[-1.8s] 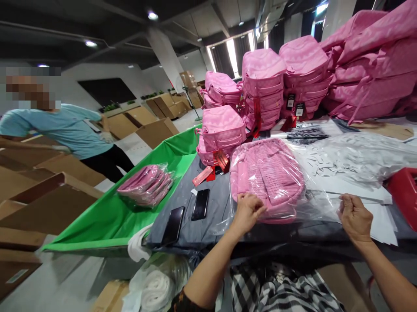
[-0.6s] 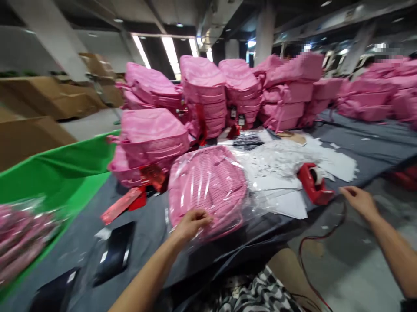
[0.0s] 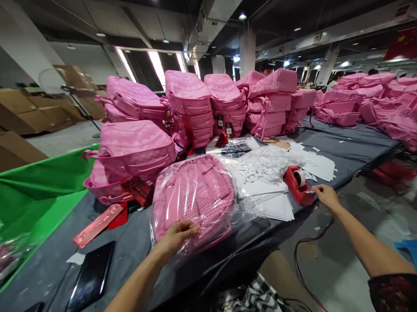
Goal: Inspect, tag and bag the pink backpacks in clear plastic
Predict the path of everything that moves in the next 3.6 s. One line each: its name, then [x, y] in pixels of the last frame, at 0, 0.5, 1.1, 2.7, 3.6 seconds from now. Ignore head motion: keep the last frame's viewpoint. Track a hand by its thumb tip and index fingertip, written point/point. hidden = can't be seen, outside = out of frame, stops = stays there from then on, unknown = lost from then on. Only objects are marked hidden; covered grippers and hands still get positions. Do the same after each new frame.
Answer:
left hand: [203, 227]/[191, 237] [201, 226]/[192, 234] [202, 226]/[195, 234] [173, 239]/[169, 244] [171, 240]/[168, 245]
right hand: [312, 188]/[314, 191] [267, 205]/[273, 211] [214, 215]/[218, 211] [310, 185]/[313, 192] unknown

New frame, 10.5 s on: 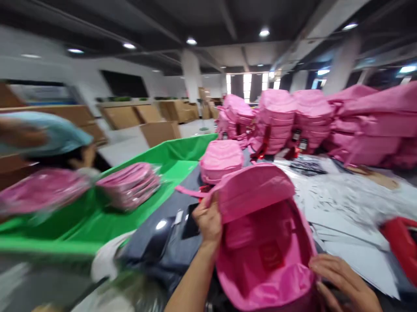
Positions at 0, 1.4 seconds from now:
pink patterned backpack: [262, 236] [281, 225]
left hand: [223, 192]/[226, 195] [247, 179]/[236, 192]
right hand: [318, 284]/[312, 274] [292, 271]/[280, 256]

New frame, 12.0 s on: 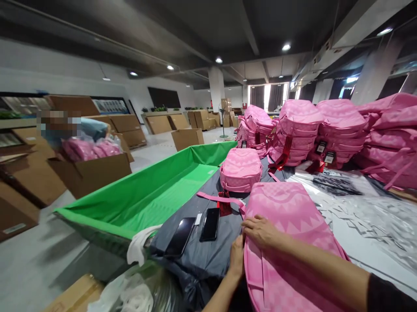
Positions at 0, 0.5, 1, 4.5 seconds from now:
pink patterned backpack: [290, 243] [284, 230] [293, 233] [268, 225]
right hand: [245, 237]/[245, 239] [247, 212]/[243, 211] [334, 301]/[320, 298] unknown

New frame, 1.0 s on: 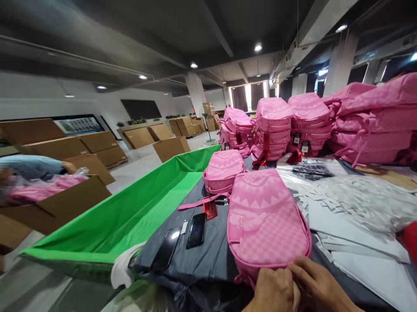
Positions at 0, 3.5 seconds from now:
pink patterned backpack: [266, 221] [247, 218]
left hand: [293, 289]/[293, 290] [217, 269]/[211, 253]

